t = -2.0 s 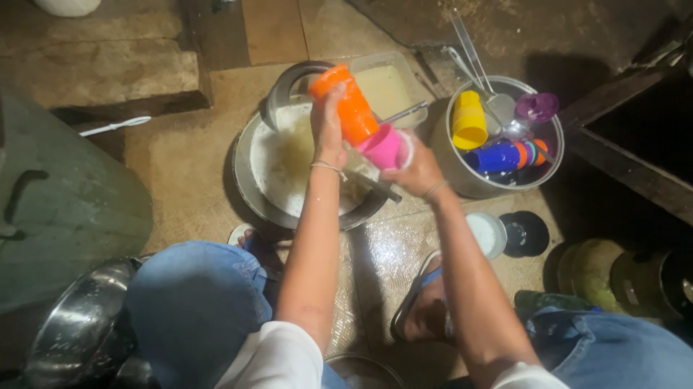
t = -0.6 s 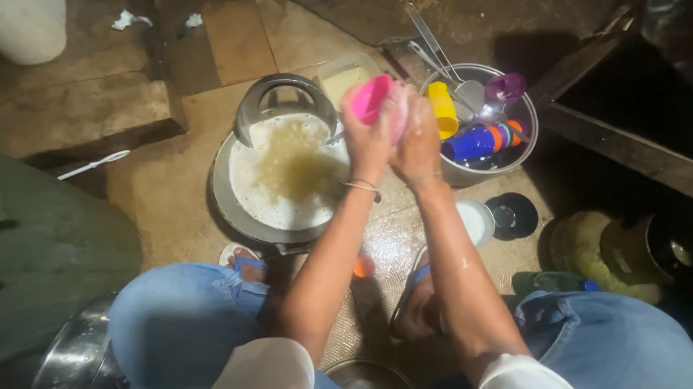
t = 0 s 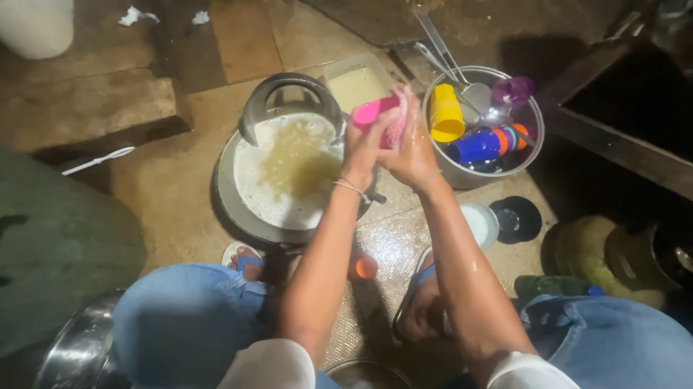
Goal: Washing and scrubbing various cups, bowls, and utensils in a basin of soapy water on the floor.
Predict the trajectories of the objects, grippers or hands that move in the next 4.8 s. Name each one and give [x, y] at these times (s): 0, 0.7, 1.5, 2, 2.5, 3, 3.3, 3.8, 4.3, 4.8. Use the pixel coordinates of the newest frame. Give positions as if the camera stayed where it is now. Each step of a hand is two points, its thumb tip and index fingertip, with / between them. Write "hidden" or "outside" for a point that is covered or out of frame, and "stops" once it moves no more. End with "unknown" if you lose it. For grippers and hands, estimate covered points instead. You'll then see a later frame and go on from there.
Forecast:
pink plastic cup: [375, 113] [374, 128] [389, 126] [375, 127] [381, 134] [388, 143] [397, 152] [415, 243] [402, 240] [402, 240]
orange plastic cup: [364, 267] [364, 267] [364, 267] [364, 267] [364, 267] [364, 267] [364, 267] [369, 277] [375, 287] [398, 142]
pink scouring sponge: [395, 124] [407, 110] hidden hidden hidden [413, 133] [434, 147] [461, 166] [451, 163] [474, 100]
left hand: [404, 109]/[388, 102] [365, 110]/[372, 105] [373, 108]/[377, 105] [360, 106]/[359, 114] [369, 117]/[366, 116] [384, 129]/[375, 121] [386, 137]/[380, 143] [411, 241]/[406, 221] [368, 291]/[365, 267] [381, 123]/[372, 118]
right hand: [362, 150]/[393, 89] [384, 126]/[398, 109] [372, 145]/[378, 119] [375, 155]/[372, 143] [367, 137]/[371, 125] [396, 126]/[400, 129] [391, 155]/[394, 140] [477, 151]/[478, 154] [468, 158]/[470, 152] [478, 115]/[495, 90]

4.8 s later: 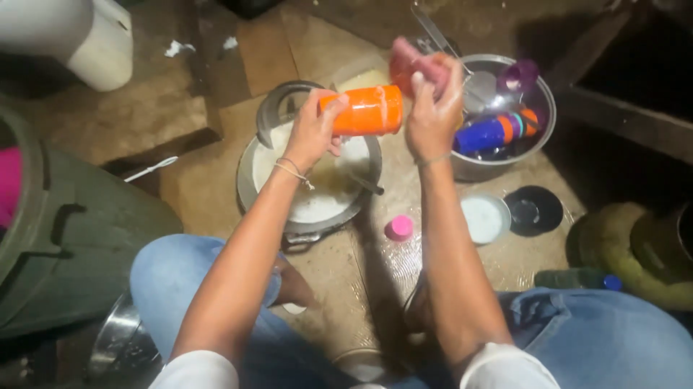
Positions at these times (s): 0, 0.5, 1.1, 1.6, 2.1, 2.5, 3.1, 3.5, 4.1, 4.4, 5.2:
orange plastic cup: [352, 112] [327, 103] [330, 120] [333, 143] [353, 120] [355, 125] [357, 125] [343, 108] [334, 122] [313, 119] [326, 109]
orange plastic cup: [389, 109] [355, 92] [340, 98] [347, 119] [367, 102] [375, 106] [407, 147] stops
pink scouring sponge: [415, 68] [370, 88] [350, 104] [357, 109] [376, 96] [385, 95] [388, 87] [390, 83] hidden hidden hidden
left hand: [342, 100]/[341, 100] [294, 82]/[308, 97] [346, 137]/[327, 96] [334, 166]/[340, 141] [358, 150]/[348, 106] [356, 163]/[362, 127] [376, 160]/[355, 102] [361, 143]/[337, 98] [308, 100]/[323, 103] [319, 94]/[306, 101] [321, 95]/[318, 97]
right hand: [420, 81]/[430, 56] [338, 91]/[357, 69] [324, 102]/[341, 99] [341, 123]/[343, 105] [363, 107]/[365, 91] [372, 109]/[370, 93] [428, 196]/[442, 192] [395, 94]/[398, 72] [329, 137]/[337, 134] [317, 157]/[313, 144] [320, 134]/[322, 107]

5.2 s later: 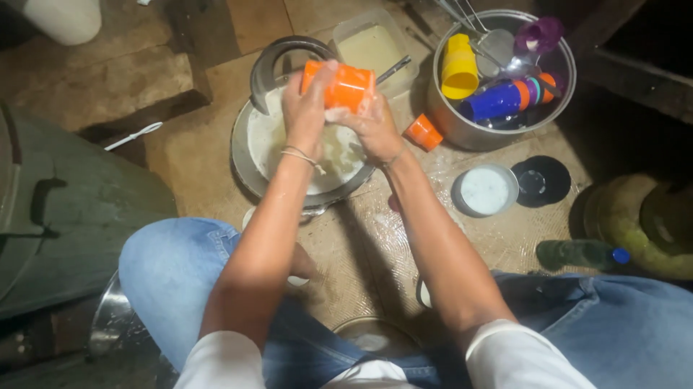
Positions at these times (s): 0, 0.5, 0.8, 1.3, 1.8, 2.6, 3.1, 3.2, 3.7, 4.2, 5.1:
orange plastic cup: [340, 88] [332, 66] [355, 83] [375, 86] [345, 70] [342, 76] [347, 79] [348, 80] [340, 86] [362, 110] [304, 66]
pink scouring sponge: hidden [390, 107] [387, 95] [382, 74] [375, 46] [376, 68] [365, 84] [381, 73] [371, 77] [366, 41] [324, 95]
left hand: [332, 68]/[327, 69] [334, 80]/[335, 65] [362, 92]/[359, 81] [392, 105]/[372, 89] [356, 82]/[347, 56] [349, 63]/[340, 47] [383, 107]/[369, 74] [371, 96]/[359, 72] [344, 70]/[326, 57] [385, 102]/[379, 87] [277, 42]/[284, 53]
right hand: [331, 117]/[334, 83] [405, 106]/[397, 87] [482, 188]/[488, 193] [485, 172]/[489, 175] [355, 43]/[359, 13] [357, 69]/[359, 36] [340, 88]/[345, 72] [357, 68]/[351, 59] [386, 58]/[354, 45] [406, 35]/[365, 7] [313, 100]/[328, 97]

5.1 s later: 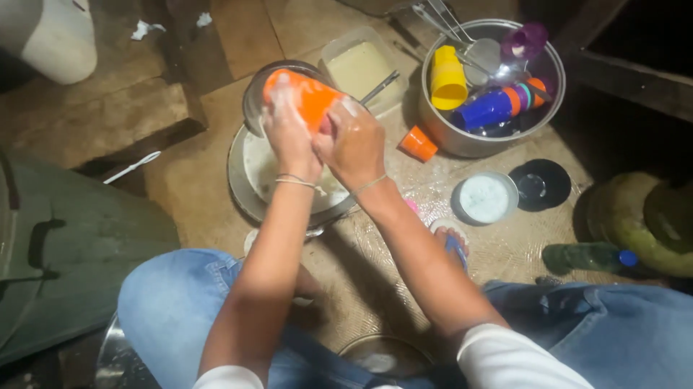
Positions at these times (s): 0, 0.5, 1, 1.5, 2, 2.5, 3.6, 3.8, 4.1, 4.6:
orange plastic cup: [305, 100] [344, 105] [365, 121] [373, 255] [422, 285] [418, 305] [383, 265] stops
orange plastic cup: [418, 144] [418, 144] [418, 144] [418, 144] [510, 165] hidden [100, 337] [45, 359] [88, 274] [168, 248]
pink scouring sponge: [326, 125] [370, 150] [403, 168] [427, 181] hidden hidden [350, 176] [324, 143] [330, 175] [334, 191]
left hand: [280, 78]/[288, 86] [321, 100]/[326, 87] [370, 117]/[348, 97] [383, 245]/[388, 224] [429, 287]/[411, 284] [423, 299]/[417, 280] [333, 156]/[355, 143] [332, 159]/[347, 154] [310, 158]/[315, 136] [299, 153]/[298, 116]
right hand: [315, 129]/[330, 127] [360, 118]/[359, 101] [382, 133]/[370, 101] [435, 164]/[432, 165] [440, 178]/[444, 179] [439, 175]/[442, 181] [351, 166]/[349, 151] [327, 175]/[316, 144] [325, 204]/[339, 164] [320, 214]/[343, 162]

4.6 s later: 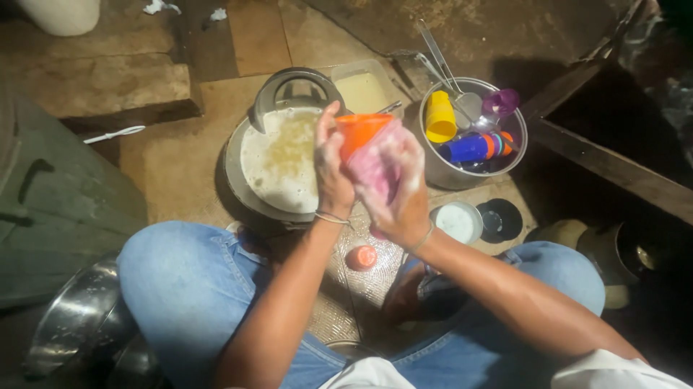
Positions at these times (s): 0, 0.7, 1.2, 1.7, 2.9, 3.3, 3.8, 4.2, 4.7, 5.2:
orange plastic cup: [363, 135] [386, 159] [369, 156] [404, 149] [375, 157] [382, 159] [371, 198] [351, 250] [333, 297] [333, 297]
pink scouring sponge: [371, 165] [406, 119] [403, 165] [445, 106] hidden hidden [433, 157] [470, 145] [472, 143] [452, 151]
metal ladle: [372, 202] [372, 202] [372, 202] [372, 202] [372, 202] [372, 202] [372, 202] [372, 202] [372, 202] [334, 203]
left hand: [339, 131]/[338, 100] [394, 154]/[376, 120] [336, 144]/[358, 121] [420, 177]/[402, 133] [354, 136]/[358, 142] [361, 144]/[362, 146] [370, 190]/[360, 177] [334, 277]/[341, 259] [371, 173]/[366, 181] [330, 206]/[331, 207]
right hand: [354, 184]/[385, 141] [426, 146]/[427, 111] [391, 192]/[402, 152] [436, 127]/[446, 91] [384, 188]/[382, 170] [386, 186]/[381, 174] [442, 154]/[432, 157] [478, 155]/[471, 145] [479, 154]/[482, 147] [459, 161]/[461, 147]

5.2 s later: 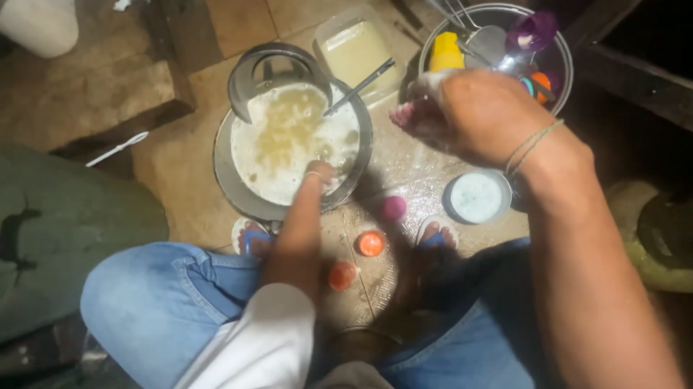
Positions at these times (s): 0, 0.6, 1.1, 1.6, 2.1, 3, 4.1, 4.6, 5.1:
pink scouring sponge: [408, 115] [406, 45] [333, 39] [308, 58] [311, 94] [320, 103] [297, 107] [337, 96] [333, 101]
metal ladle: [334, 173] [330, 126] [349, 144] [338, 138] [299, 88] [277, 77] [307, 162] [335, 159] [341, 162]
left hand: [329, 177]/[330, 178] [317, 151]/[319, 168] [354, 163]/[348, 168] [343, 160]/[348, 166] [335, 143]/[332, 129] [298, 141]/[302, 124] [312, 129]/[316, 147] [344, 142]/[340, 139] [330, 133]/[335, 148]
right hand: [419, 128]/[421, 106] [429, 68]/[435, 42] [325, 61]/[326, 33] [319, 98]/[304, 55] [322, 111]/[317, 85] [315, 126]/[323, 111] [314, 111]/[310, 98] [349, 117]/[364, 116] [329, 95]/[349, 97]

